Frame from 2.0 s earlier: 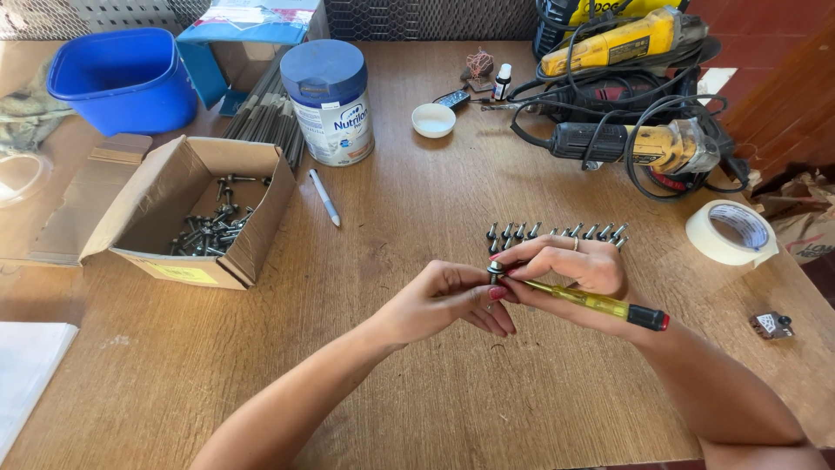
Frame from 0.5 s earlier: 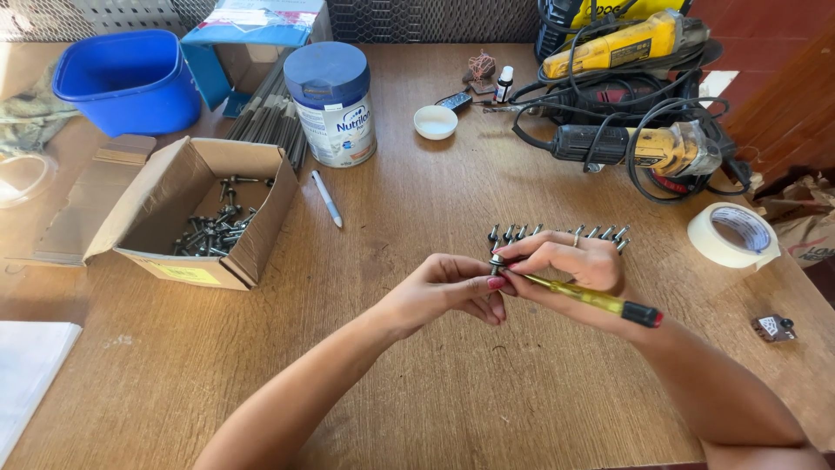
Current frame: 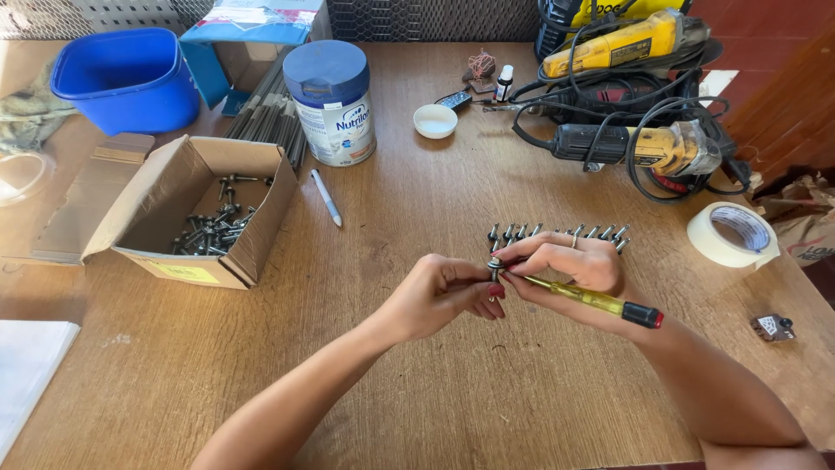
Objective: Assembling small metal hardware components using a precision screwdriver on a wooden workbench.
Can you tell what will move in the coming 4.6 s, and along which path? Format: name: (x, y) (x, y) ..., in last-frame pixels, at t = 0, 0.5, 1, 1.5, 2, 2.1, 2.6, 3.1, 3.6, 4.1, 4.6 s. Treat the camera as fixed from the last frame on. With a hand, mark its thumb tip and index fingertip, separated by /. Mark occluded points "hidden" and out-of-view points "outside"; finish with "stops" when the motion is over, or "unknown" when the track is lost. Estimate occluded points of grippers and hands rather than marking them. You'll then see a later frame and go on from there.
yellow screwdriver with black and red cap: (590, 298) (605, 235) (563, 263) (550, 279) (516, 307) (507, 319) (474, 421) (466, 421) (462, 401) (468, 376) (471, 373)
metal screw with washer: (494, 270) (497, 276) (475, 242) (479, 245) (478, 252) (472, 252) (276, 197) hidden hidden hidden hidden
left hand: (497, 290)/(507, 289) (489, 290)/(507, 305) (483, 252)/(488, 244) (487, 256)/(493, 239) (489, 266)/(493, 249) (480, 263)/(482, 250) (270, 212)/(282, 203) (240, 236)/(233, 177) (256, 242)/(234, 229) (225, 222)/(236, 208) (239, 215)/(224, 168)
right hand: (508, 274)/(516, 277) (539, 248)/(534, 244) (501, 250)/(479, 254) (489, 269)/(474, 268) (465, 279)/(465, 280) (462, 294)/(454, 287) (436, 412)/(434, 397) (427, 413)/(428, 400) (428, 402)/(426, 390) (432, 386)/(435, 383) (436, 380)/(437, 377)

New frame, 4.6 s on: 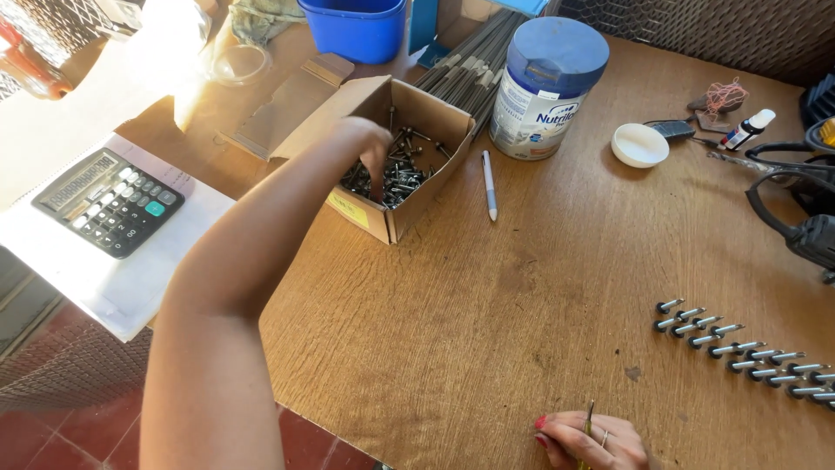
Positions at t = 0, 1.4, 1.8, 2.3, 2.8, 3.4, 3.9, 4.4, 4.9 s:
yellow screwdriver with black and red cap: (584, 446) (585, 455) (583, 459) (585, 457) outside outside outside (716, 463) outside
metal screw with washer: (667, 305) (667, 305) (667, 305) (667, 305) (667, 305) (667, 305) (644, 298) (643, 372) (636, 413)
left hand: (400, 168)/(404, 118) (395, 201)/(401, 158) (398, 195)/(394, 170) (417, 143)/(405, 101) (417, 176)/(434, 164) (671, 302)/(683, 283) (644, 286)/(646, 286) (620, 364)/(618, 352) (624, 417)/(634, 409)
right hand: (539, 430)/(543, 429) (546, 439)/(549, 428) (544, 440)/(548, 429) (547, 440)/(551, 428) (554, 450)/(561, 441) (658, 462)/(666, 448) (660, 456)/(665, 444) (672, 411)/(681, 389) (651, 434)/(646, 403)

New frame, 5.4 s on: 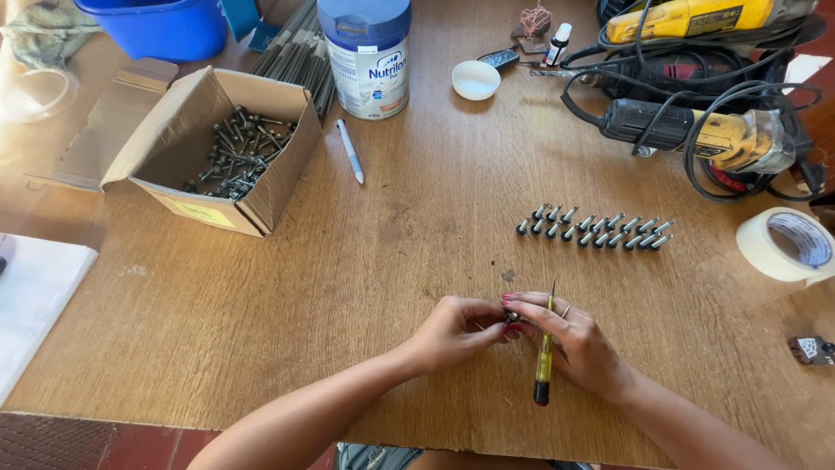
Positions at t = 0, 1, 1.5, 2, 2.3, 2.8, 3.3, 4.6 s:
yellow screwdriver with black and red cap: (545, 347) (545, 350) (546, 352) (550, 354) (574, 344) (557, 369) (520, 430) (512, 372)
metal screw with washer: (510, 317) (508, 318) (508, 320) (509, 319) (505, 314) (492, 275) (585, 345) (559, 260)
left hand: (510, 328)/(521, 326) (508, 332)/(517, 334) (507, 332)/(518, 330) (507, 328)/(518, 329) (503, 319)/(515, 324) (489, 281)/(502, 286) (566, 349)/(587, 354) (551, 267)/(557, 274)
right hand: (527, 327)/(507, 305) (522, 330)/(506, 306) (521, 332)/(505, 308) (523, 337)/(507, 308) (534, 319)/(526, 287) (526, 321)/(507, 315) (443, 419)/(420, 396) (452, 388)/(429, 399)

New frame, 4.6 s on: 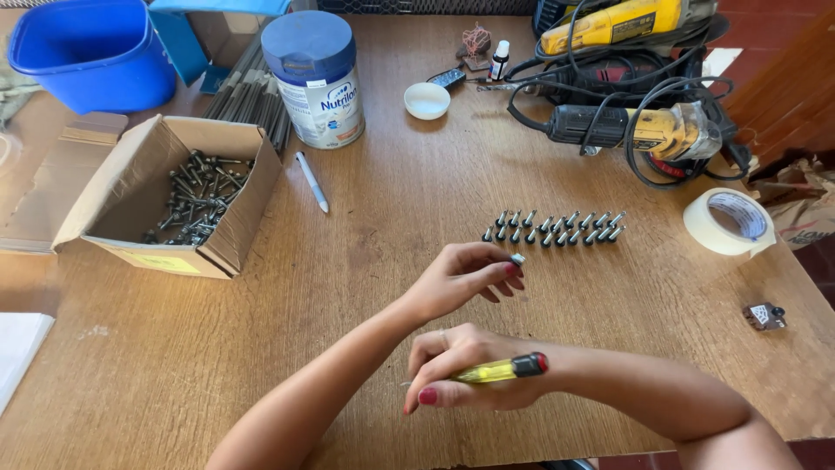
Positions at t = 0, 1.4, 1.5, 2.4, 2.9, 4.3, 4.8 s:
yellow screwdriver with black and red cap: (483, 373) (553, 356) (550, 354) (549, 365) stops
metal screw with washer: (515, 260) (481, 310) stops
left hand: (512, 267)/(519, 274) (481, 317)/(493, 318) (481, 314)/(491, 316) (478, 315)/(484, 310) (478, 317)/(484, 314) (484, 321)/(489, 320) (482, 325)/(485, 322)
right hand: (427, 397)/(408, 412) (492, 327)/(500, 325) (492, 325)/(498, 325) (494, 325)/(498, 332) stops

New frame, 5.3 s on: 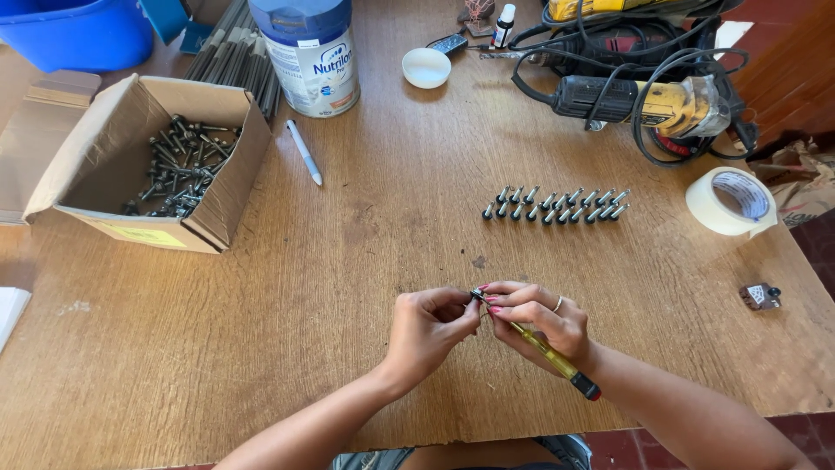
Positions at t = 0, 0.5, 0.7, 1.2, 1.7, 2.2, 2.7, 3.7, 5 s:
left hand: (480, 304)/(482, 303) (481, 309)/(480, 312) (481, 310)/(480, 313) (480, 310)/(479, 309) (478, 311)/(462, 322) (477, 303)/(485, 309) (480, 303)/(485, 302) (481, 308)/(477, 308) (483, 301)/(490, 300)
right hand: (492, 311)/(494, 316) (491, 326)/(499, 319) (491, 324)/(497, 317) (490, 324)/(497, 320) (488, 324)/(491, 316) (495, 311)/(496, 315) (497, 313)/(499, 318) (496, 327)/(501, 318) (497, 319)/(502, 314)

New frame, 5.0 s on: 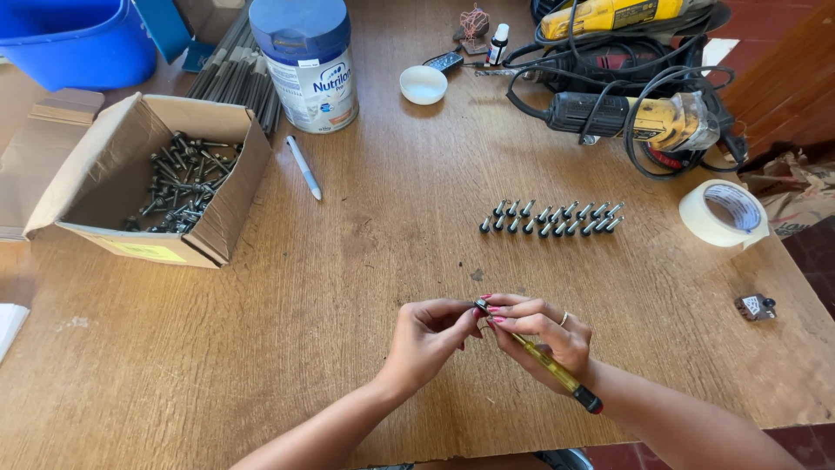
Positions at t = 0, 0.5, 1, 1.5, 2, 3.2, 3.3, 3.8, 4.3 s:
left hand: (479, 313)/(486, 312) (481, 315)/(472, 314) (477, 309)/(487, 320) (479, 314)/(481, 314) (476, 313)/(465, 318) (475, 311)/(484, 322) (476, 311)/(484, 319) (477, 316)/(473, 323) (474, 310)/(482, 310)

